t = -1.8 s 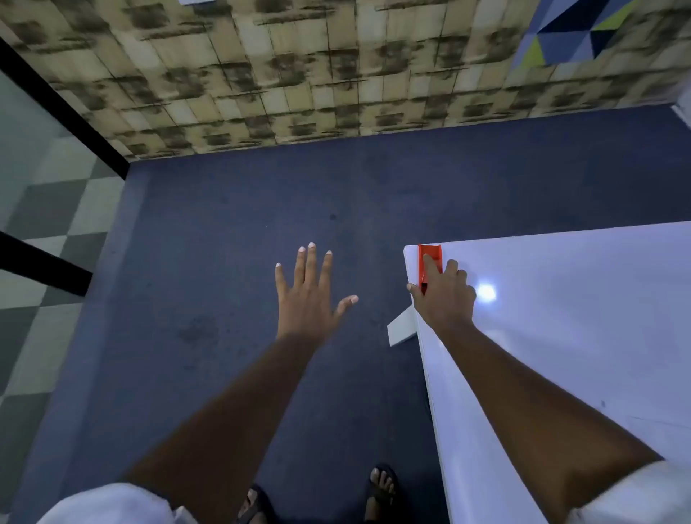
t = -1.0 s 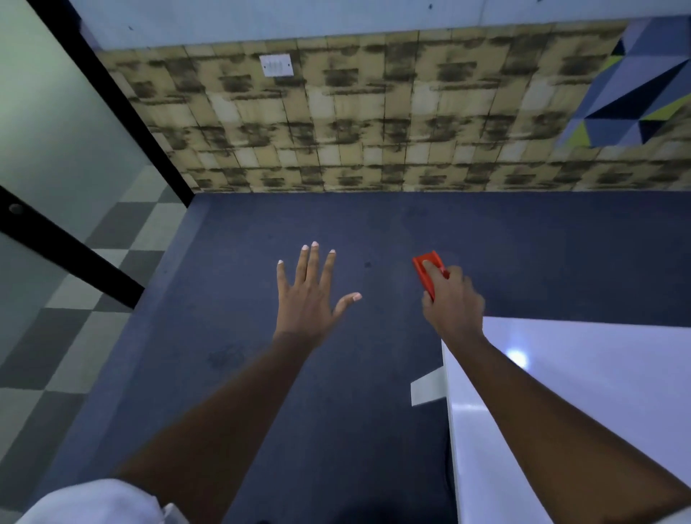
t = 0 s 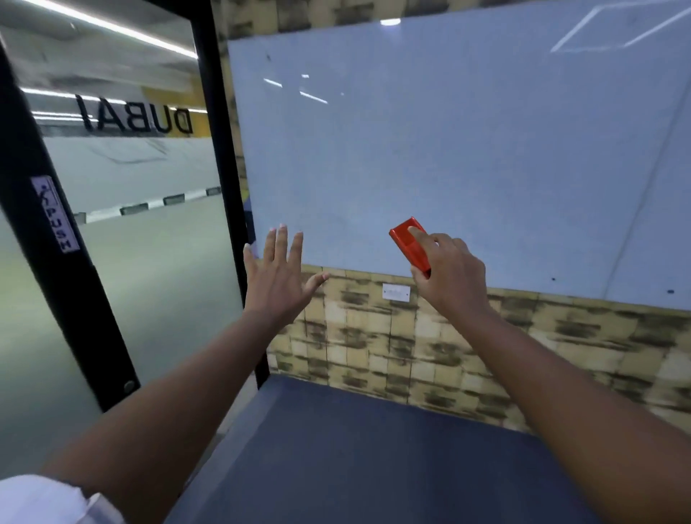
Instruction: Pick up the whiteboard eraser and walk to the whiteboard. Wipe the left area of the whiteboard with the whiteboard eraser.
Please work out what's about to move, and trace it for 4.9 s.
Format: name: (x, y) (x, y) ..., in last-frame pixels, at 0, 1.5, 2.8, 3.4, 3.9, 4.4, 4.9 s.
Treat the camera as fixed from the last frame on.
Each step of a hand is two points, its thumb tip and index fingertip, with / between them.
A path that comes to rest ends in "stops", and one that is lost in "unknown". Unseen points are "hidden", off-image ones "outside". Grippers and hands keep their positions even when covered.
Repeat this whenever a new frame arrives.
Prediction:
red whiteboard eraser: (413, 244) (243, 87) (246, 64) (238, 63) (237, 56) (254, 53) (238, 81)
left hand: (325, 270)/(295, 230) (212, 117)/(206, 96) (231, 80)/(227, 67) (231, 78)/(228, 67) (231, 82)/(229, 72) (232, 87)/(230, 76) (234, 95)/(231, 83)
right hand: (416, 268)/(421, 226) (245, 103)/(245, 82) (250, 74)/(250, 63) (241, 72)/(241, 59) (235, 64)/(238, 52) (254, 60)/(257, 49) (244, 87)/(243, 77)

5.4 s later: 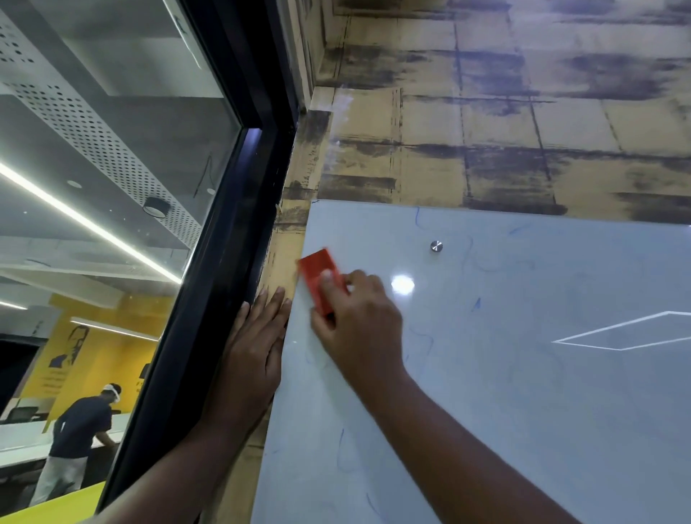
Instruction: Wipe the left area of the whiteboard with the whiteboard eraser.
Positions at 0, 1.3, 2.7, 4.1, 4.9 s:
red whiteboard eraser: (322, 280) (408, 333) (311, 467) (294, 522) outside
left hand: (278, 332)/(284, 299) (265, 387)/(274, 346) (256, 457)/(259, 406) (252, 468)/(256, 421) (236, 523)/(244, 472)
right hand: (322, 307)/(338, 274) (403, 365)/(418, 333) (315, 523)/(329, 470) outside/(318, 495) outside

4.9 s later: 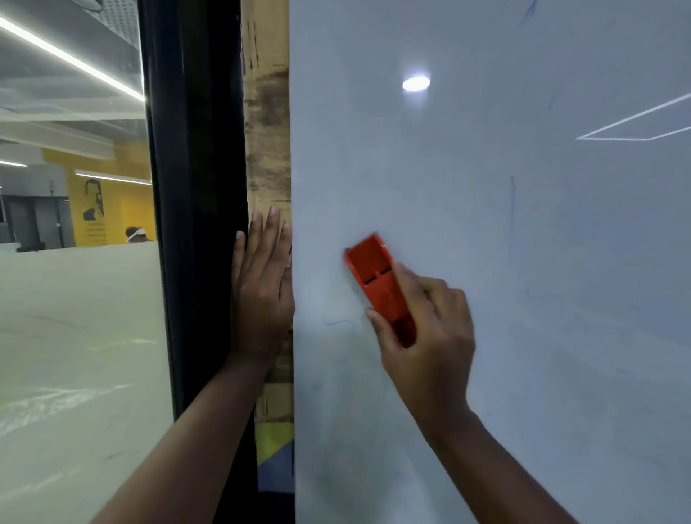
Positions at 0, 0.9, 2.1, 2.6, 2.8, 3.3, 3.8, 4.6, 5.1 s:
red whiteboard eraser: (381, 286) (361, 339) (391, 361) (339, 375) (341, 426) (436, 414) (361, 461) outside (384, 523)
left hand: (282, 258)/(278, 221) (278, 274)/(278, 239) (282, 327)/(281, 291) (281, 328)/(281, 292) (282, 338)/(280, 302) (283, 370)/(280, 335) (290, 398)/(282, 362) (288, 422)/(283, 385) (290, 457)/(283, 416)
right hand: (372, 312)/(400, 270) (358, 365)/(380, 323) (391, 386)/(411, 343) (349, 411)/(360, 364) (354, 453)/(354, 404) (419, 437)/(458, 404) (380, 491)/(387, 445) outside/(355, 509) outside/(396, 509)

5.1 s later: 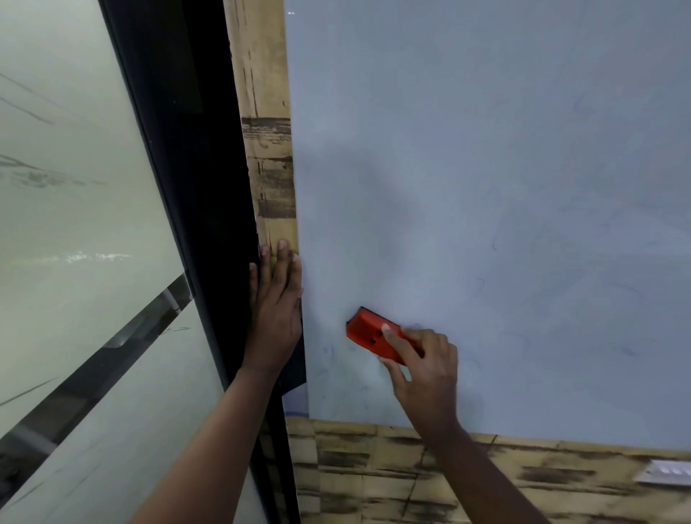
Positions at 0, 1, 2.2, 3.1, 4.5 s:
red whiteboard eraser: (381, 336) (359, 363) (333, 409) (376, 430) (442, 420)
left hand: (296, 283)/(288, 250) (291, 324)/(290, 288) (305, 342)/(294, 304) (350, 362)/(340, 326) (361, 366)/(343, 324)
right hand: (385, 357)/(393, 325) (366, 379)/(367, 350) (352, 415)/(334, 404) (396, 437)/(386, 428) (423, 428)/(452, 431)

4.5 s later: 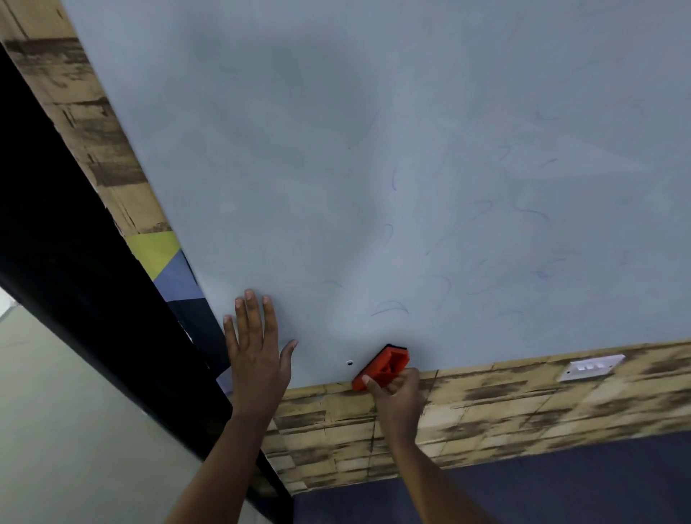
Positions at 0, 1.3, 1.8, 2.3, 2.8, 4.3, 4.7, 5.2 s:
red whiteboard eraser: (381, 368) (383, 309) (426, 260) (346, 294) (378, 242) (552, 96) (360, 97) (584, 3)
left hand: (289, 335)/(257, 296) (280, 338)/(254, 300) (270, 307)/(248, 274) (278, 308)/(242, 258) (276, 190)/(237, 141) (252, 147)/(220, 87) (222, 1)/outside (224, 9)/outside
right hand: (364, 380)/(392, 377) (378, 328)/(405, 303) (405, 279)/(443, 249) (351, 315)/(360, 272) (369, 276)/(392, 228) (535, 106)/(604, 62) (349, 134)/(385, 54) (563, 0)/outside

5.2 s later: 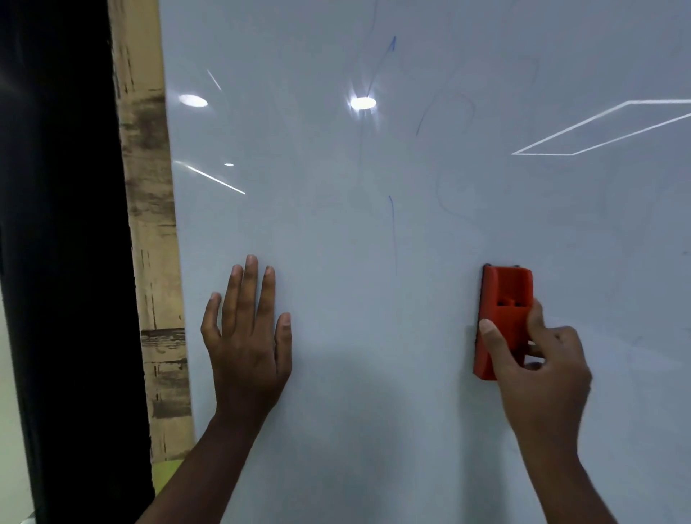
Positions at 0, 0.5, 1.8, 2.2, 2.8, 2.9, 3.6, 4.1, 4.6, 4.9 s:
red whiteboard eraser: (503, 319) (347, 316) (497, 151) (335, 181) (395, 59) (318, 133) (343, 46) outside outside outside
left hand: (275, 314)/(258, 271) (268, 317)/(259, 272) (265, 177)/(254, 128) (264, 179)/(254, 130) (268, 177)/(256, 129) (271, 176)/(257, 130) (266, 24)/outside (297, 11)/outside (294, 24)/outside (293, 31)/outside
right hand: (486, 320)/(528, 292) (342, 343)/(363, 287) (483, 152)/(527, 114) (332, 187)/(347, 137) (373, 79)/(401, 32) (315, 136)/(328, 85) (345, 56)/outside outside outside outside

